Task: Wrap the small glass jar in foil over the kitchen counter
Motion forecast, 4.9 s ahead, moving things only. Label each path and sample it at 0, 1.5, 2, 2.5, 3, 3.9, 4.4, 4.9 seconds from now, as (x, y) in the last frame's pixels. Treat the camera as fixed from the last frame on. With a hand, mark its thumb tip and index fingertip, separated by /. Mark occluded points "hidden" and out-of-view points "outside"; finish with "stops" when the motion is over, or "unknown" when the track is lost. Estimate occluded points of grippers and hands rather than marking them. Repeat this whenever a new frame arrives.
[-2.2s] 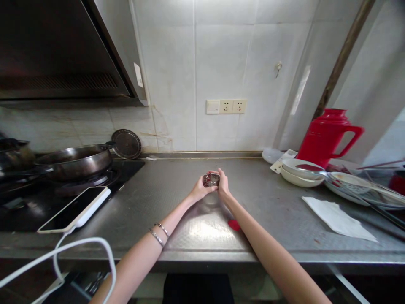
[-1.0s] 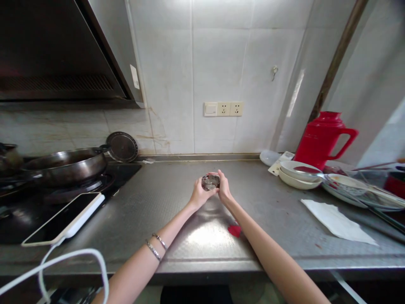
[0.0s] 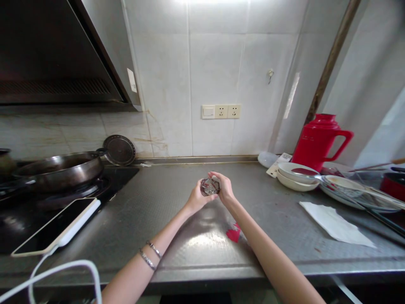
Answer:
left hand: (217, 196)/(208, 180) (214, 193)/(199, 175) (217, 199)/(209, 183) (215, 193)/(201, 180) (218, 198)/(209, 179) (214, 191)/(200, 179) (216, 196)/(206, 182) (217, 195)/(206, 181)
right hand: (214, 175)/(211, 174) (215, 172)/(206, 174) (215, 171)/(205, 180) (215, 172)/(204, 178) (222, 169)/(209, 177) (214, 174)/(206, 176) (217, 174)/(207, 179) (216, 173)/(206, 179)

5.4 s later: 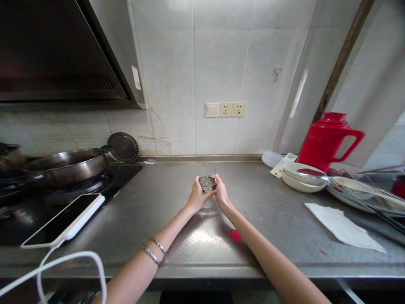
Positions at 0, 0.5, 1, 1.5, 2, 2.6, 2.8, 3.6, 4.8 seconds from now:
left hand: (216, 192)/(202, 177) (219, 195)/(209, 178) (215, 191)/(203, 178) (211, 187)/(199, 176) (218, 193)/(206, 179) (216, 193)/(206, 179) (220, 198)/(215, 182) (219, 195)/(207, 180) (220, 197)/(208, 183)

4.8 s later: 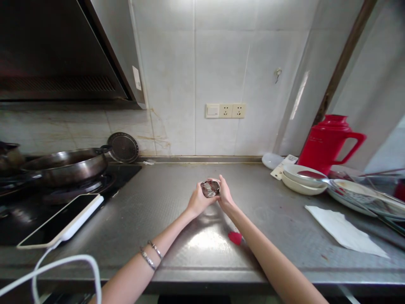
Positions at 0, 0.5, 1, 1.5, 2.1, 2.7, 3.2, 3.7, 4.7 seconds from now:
small glass jar: (210, 188) (214, 189) (211, 188) (207, 187) (213, 189) (212, 186) (213, 188) (209, 185) (199, 179)
left hand: (219, 198)/(207, 184) (221, 200)/(211, 182) (218, 198)/(209, 184) (216, 197)/(204, 181) (219, 199)/(211, 184) (218, 195)/(207, 180) (219, 198)/(210, 183) (218, 194)/(204, 181) (206, 183)/(196, 175)
right hand: (219, 175)/(209, 180) (223, 176)/(214, 179) (219, 175)/(210, 181) (216, 176)/(208, 182) (222, 173)/(211, 180) (221, 174)/(211, 179) (222, 172)/(210, 180) (220, 175)/(209, 179) (215, 183)/(210, 180)

